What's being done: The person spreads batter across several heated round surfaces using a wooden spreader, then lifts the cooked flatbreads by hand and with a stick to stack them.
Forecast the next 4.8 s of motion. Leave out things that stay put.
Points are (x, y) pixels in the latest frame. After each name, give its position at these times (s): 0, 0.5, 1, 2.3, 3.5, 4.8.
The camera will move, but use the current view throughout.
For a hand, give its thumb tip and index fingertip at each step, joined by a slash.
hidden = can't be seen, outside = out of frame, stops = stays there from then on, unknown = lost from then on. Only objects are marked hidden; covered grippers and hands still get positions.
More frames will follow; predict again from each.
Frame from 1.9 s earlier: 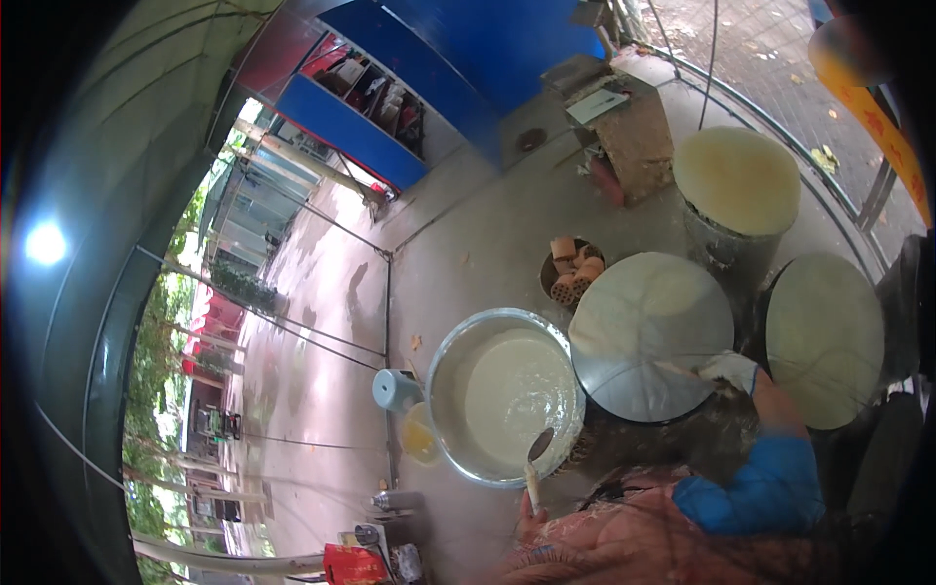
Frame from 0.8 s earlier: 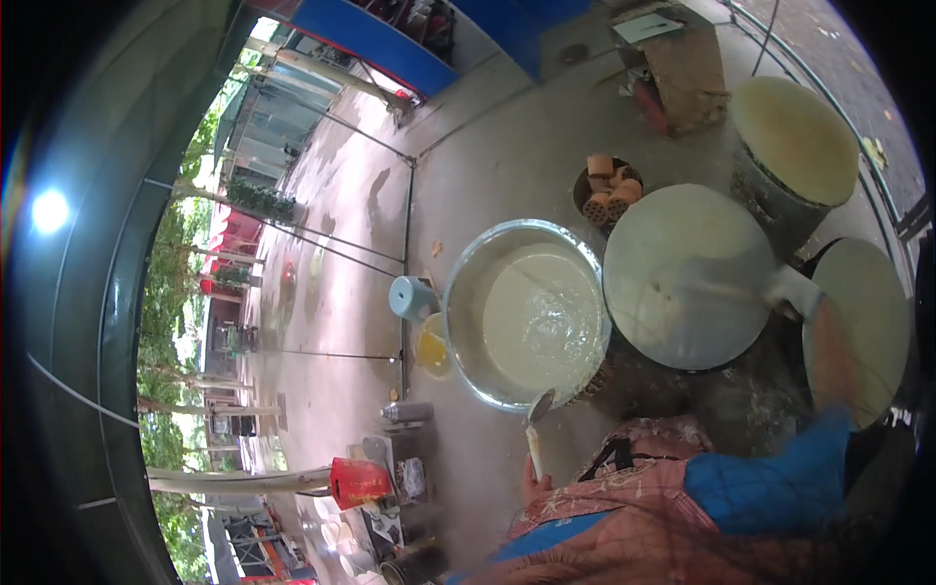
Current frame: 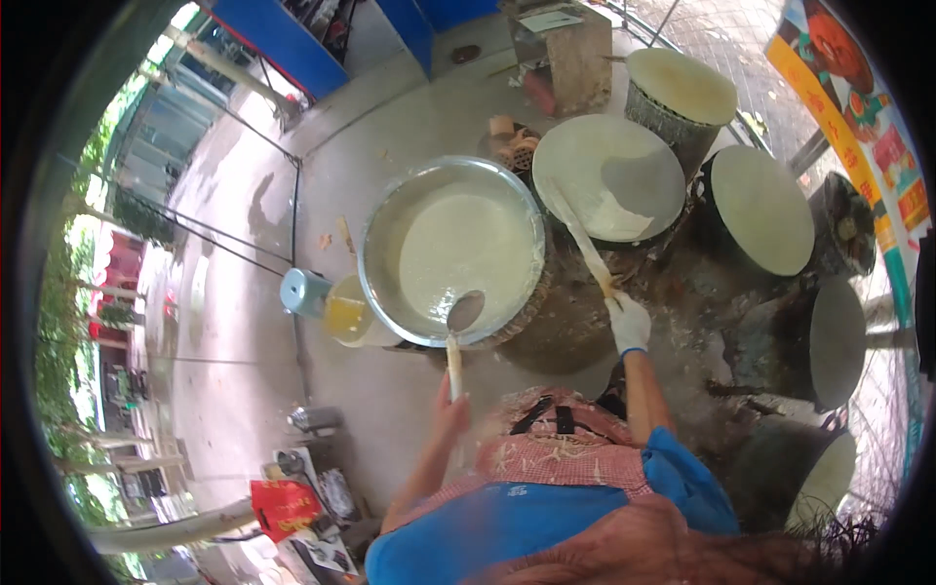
metal ladle with pale handle: (456, 336) (459, 348) (503, 337) (501, 333) (579, 210) (467, 307)
long flat wooden spreader: (585, 246) (634, 234) (661, 200) (642, 223) (614, 225) (586, 266)
left hand: (468, 402)/(452, 376) (462, 407)/(460, 423) (498, 387)/(493, 406) (498, 377)/(490, 390) (584, 226)/(576, 240) (476, 341)/(483, 326)
right hand: (623, 309)/(626, 300) (652, 291)/(654, 287) (670, 254)/(671, 255) (654, 257)/(653, 253) (642, 287)/(644, 281) (647, 308)/(642, 313)

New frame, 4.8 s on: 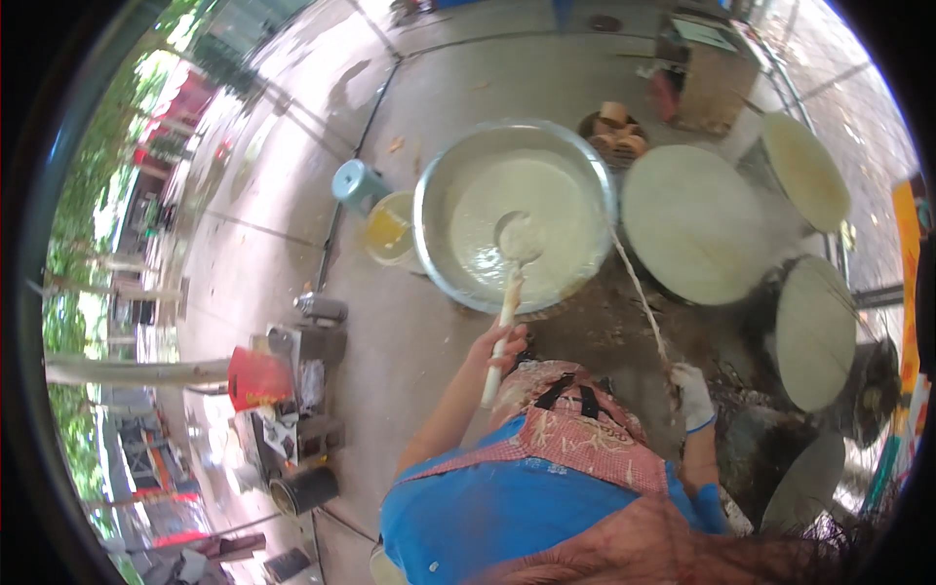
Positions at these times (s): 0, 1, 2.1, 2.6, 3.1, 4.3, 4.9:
metal ladle with pale handle: (512, 285) (477, 230) (704, 342) (811, 509) (824, 493) (828, 422) (808, 433)
long flat wooden spreader: (641, 300) (565, 267) (698, 389) (746, 582) (784, 540) (799, 530) (792, 492)
left hand: (505, 322)/(519, 310) (475, 238)/(472, 245) (685, 350)/(673, 352) (799, 507)/(802, 501) (813, 474)/(829, 476) (805, 428)/(812, 424) (774, 449)/(786, 442)
right hand: (673, 371)/(665, 371) (598, 321)/(616, 315) (666, 461)/(664, 459) outside (752, 551)/(753, 546) (769, 537)/(769, 531) (765, 530)/(763, 527)

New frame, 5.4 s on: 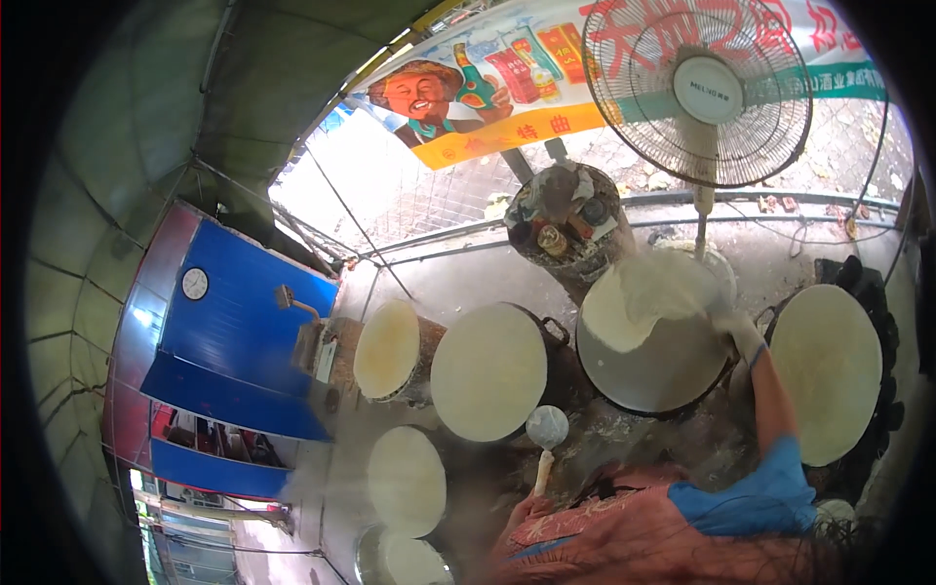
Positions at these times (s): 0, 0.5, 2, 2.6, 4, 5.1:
metal ladle with pale handle: (546, 453) (539, 473) (514, 498) (490, 507) (530, 487) (620, 388)
long flat wooden spreader: (680, 292) (637, 299) (627, 403) (680, 390) (697, 356) (661, 387)
left hand: (540, 496)/(550, 481) (542, 512)/(548, 502) (502, 530)/(509, 519) (474, 544)/(484, 539) (518, 518)/(516, 520) (622, 405)/(618, 398)
right hand: (714, 338)/(713, 339) (702, 324)/(702, 325) (647, 455)/(654, 447) (675, 441)/(681, 436) (697, 414)/(696, 410) (678, 441)/(684, 436)

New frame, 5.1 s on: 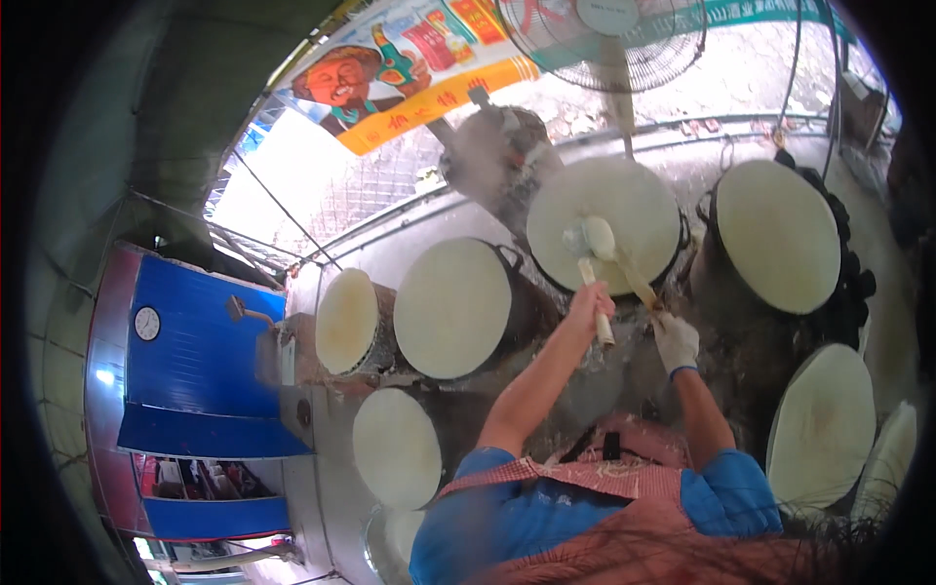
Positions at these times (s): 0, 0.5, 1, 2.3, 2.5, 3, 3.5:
metal ladle with pale handle: (589, 275) (599, 366) (635, 413) (691, 407) (694, 421) (698, 424) (682, 402)
long flat wooden spreader: (629, 272) (654, 340) (746, 382) hidden hidden hidden (806, 395)
round cooked flatbread: (822, 429) (822, 429) (822, 429) (878, 466) (880, 466) hidden (832, 446)
left hand: (597, 290)/(590, 286) (586, 391)/(588, 393) (609, 430)/(624, 429) (669, 425)/(658, 436) (686, 431)/(676, 444) (675, 438)/(658, 450) (663, 408)/(652, 419)
right hand: (661, 320)/(665, 315) (675, 417)/(689, 402) (746, 470)/(762, 467) (853, 532)/(850, 531) unknown

